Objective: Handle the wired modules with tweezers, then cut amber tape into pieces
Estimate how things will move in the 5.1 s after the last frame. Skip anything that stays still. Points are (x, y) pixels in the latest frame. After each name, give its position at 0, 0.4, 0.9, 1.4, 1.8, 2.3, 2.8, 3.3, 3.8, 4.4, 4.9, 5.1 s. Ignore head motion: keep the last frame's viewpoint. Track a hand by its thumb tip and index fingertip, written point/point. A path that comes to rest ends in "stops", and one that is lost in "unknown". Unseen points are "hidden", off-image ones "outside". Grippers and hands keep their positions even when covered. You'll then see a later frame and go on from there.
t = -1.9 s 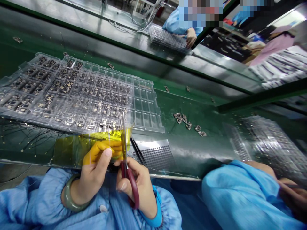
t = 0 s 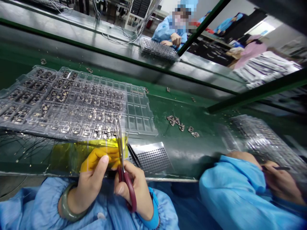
scissors with maroon handles: (122, 168) (123, 168) (123, 169) (118, 177) (119, 174) (115, 171) (115, 170) (118, 172) (118, 172) (118, 169) stops
amber tape sheet: (90, 155) (90, 156) (88, 155) (89, 141) (90, 143) (91, 142) (90, 142) (91, 142) (95, 147) stops
left hand: (106, 155)/(111, 153) (106, 156)/(111, 155) (95, 159)/(105, 168) (95, 147)/(100, 153) (99, 149)/(105, 146) (100, 148)/(104, 144) (101, 148)/(104, 144) (102, 149)/(104, 146) (104, 154)/(111, 160) (106, 159)/(111, 156) stops
right hand: (116, 191)/(110, 172) (117, 192)/(111, 172) (120, 198)/(111, 172) (119, 228)/(108, 184) (116, 220)/(107, 178) (112, 209)/(105, 176) (111, 204)/(106, 174) (108, 202)/(110, 181) (112, 204)/(110, 181) (111, 200)/(110, 179) (113, 197)/(110, 177) (113, 197)/(109, 175)

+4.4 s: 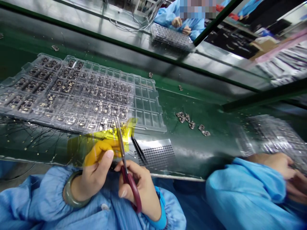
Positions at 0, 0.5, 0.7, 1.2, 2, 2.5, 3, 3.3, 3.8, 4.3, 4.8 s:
scissors with maroon handles: (124, 164) (126, 163) (125, 163) (123, 175) (121, 167) (121, 168) (122, 169) (122, 168) (122, 166) (123, 164) (125, 162)
amber tape sheet: (100, 142) (101, 143) (101, 142) (102, 135) (101, 136) (100, 136) (100, 137) (101, 138) (102, 141) (102, 145) (106, 147)
left hand: (112, 153)/(117, 150) (113, 154)/(119, 150) (113, 153)/(119, 149) (108, 143)/(115, 142) (103, 146)/(113, 156) (109, 146)/(113, 154) (109, 146)/(115, 152) (110, 150)/(116, 155) (112, 155)/(118, 163) (114, 155)/(125, 157) (117, 159)/(126, 165)
right hand: (117, 196)/(115, 173) (119, 193)/(115, 172) (119, 193)/(115, 169) (119, 222)/(112, 174) (114, 199)/(112, 172) (117, 203)/(110, 171) (116, 203)/(114, 178) (116, 205)/(114, 177) (117, 201)/(114, 175) (118, 196)/(113, 171) (123, 194)/(114, 171)

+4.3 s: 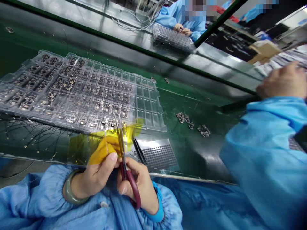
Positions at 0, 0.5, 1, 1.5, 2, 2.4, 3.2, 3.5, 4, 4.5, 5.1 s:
scissors with maroon handles: (124, 163) (126, 161) (127, 161) (127, 162) (128, 163) (134, 175) (131, 169) (130, 168) (149, 152) (150, 151) (159, 151)
amber tape sheet: (104, 144) (107, 146) (108, 147) (108, 147) (107, 145) (100, 128) (97, 139) (93, 139) (103, 138) (105, 136) (100, 136)
left hand: (116, 154)/(126, 156) (118, 158)/(127, 164) (119, 159)/(131, 158) (120, 159)/(131, 159) (116, 155)/(122, 167) (101, 139)/(106, 143) (112, 155)/(115, 147) (109, 150)/(112, 147) (117, 150)/(119, 154) (119, 147)/(118, 159) (113, 142)/(114, 148)
right hand: (120, 195)/(113, 170) (125, 193)/(115, 170) (125, 194)/(116, 173) (124, 190)/(116, 171) (129, 199)/(115, 171) (147, 216)/(120, 184) (135, 198)/(119, 178) (137, 200)/(118, 178) (125, 161)/(135, 148) (128, 155)/(135, 144) (143, 168)/(139, 148)

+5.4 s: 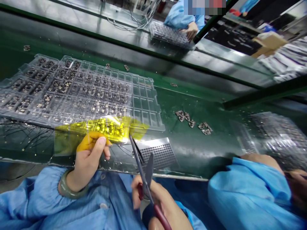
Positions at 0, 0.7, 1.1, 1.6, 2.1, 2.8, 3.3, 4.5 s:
scissors with maroon handles: (146, 188) (123, 172) (123, 170) (122, 169) (122, 167) (120, 165) stops
amber tape sheet: (96, 134) (98, 136) (100, 138) (99, 138) (99, 138) (99, 137) (97, 141) (99, 146)
left hand: (102, 137)/(104, 140) (106, 140)/(108, 144) (107, 141)/(109, 146) (107, 141)/(109, 145) (108, 141)/(110, 146) (106, 140)/(109, 144) (109, 144)/(112, 153) (111, 149)/(112, 161)
right hand: outside/(131, 187) (122, 199)/(111, 179) (119, 199)/(111, 174) (117, 195)/(110, 170) (117, 192)/(110, 167) (108, 190)/(110, 169) (111, 190)/(111, 166) (110, 188)/(112, 171)

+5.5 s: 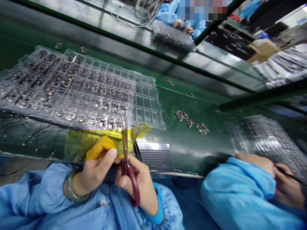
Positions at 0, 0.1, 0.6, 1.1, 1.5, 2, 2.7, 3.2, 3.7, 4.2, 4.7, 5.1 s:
scissors with maroon handles: (126, 158) (127, 160) (127, 159) (128, 160) (127, 159) (124, 171) (125, 165) (122, 167) (121, 166) stops
amber tape sheet: (103, 144) (104, 145) (104, 146) (104, 147) (103, 147) (97, 133) (100, 136) (101, 137) (99, 137) (99, 138) (101, 143) (101, 143)
left hand: (115, 148)/(115, 158) (115, 149)/(116, 158) (116, 149)/(117, 161) (115, 151)/(117, 160) (115, 150)/(116, 160) (103, 139)/(106, 145) (106, 141)/(108, 153) (110, 143)/(116, 157) (108, 143)/(115, 156) (108, 145)/(116, 156) (113, 150)/(115, 167) (111, 151)/(120, 159)
right hand: (118, 183)/(114, 165) (120, 185)/(114, 165) (119, 186)/(113, 166) (122, 185)/(119, 173) (120, 186)/(115, 166) (120, 205)/(112, 171) (124, 198)/(112, 170) (119, 197)/(110, 170) (115, 193)/(111, 172) (111, 197)/(112, 174) (119, 194)/(112, 169) (115, 195)/(111, 171)

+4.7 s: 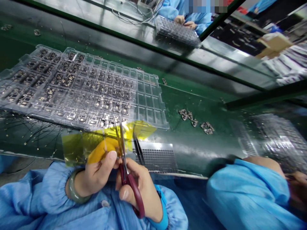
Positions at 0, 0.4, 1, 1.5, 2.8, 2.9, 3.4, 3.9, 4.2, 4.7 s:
scissors with maroon handles: (124, 165) (124, 165) (124, 162) (124, 161) (126, 164) (126, 164) (128, 157) (130, 154) (126, 156) (123, 154)
amber tape sheet: (102, 142) (102, 143) (102, 145) (103, 147) (104, 150) (104, 149) (101, 147) (107, 132) (104, 127) (104, 129)
left hand: (114, 151)/(116, 167) (113, 151)/(121, 159) (114, 153)/(124, 156) (115, 155)/(125, 156) (115, 158)/(123, 158) (113, 158)/(120, 155) (103, 152)/(100, 161) (108, 134)/(111, 146) (104, 131)/(107, 129) (107, 135)/(109, 132)
right hand: (120, 197)/(113, 170) (116, 198)/(113, 171) (118, 195)/(113, 170) (120, 193)/(112, 169) (119, 192)/(114, 169) (119, 192)/(116, 170) (122, 185)/(118, 165) (135, 189)/(115, 155) (128, 192)/(112, 162) (123, 186)/(111, 159)

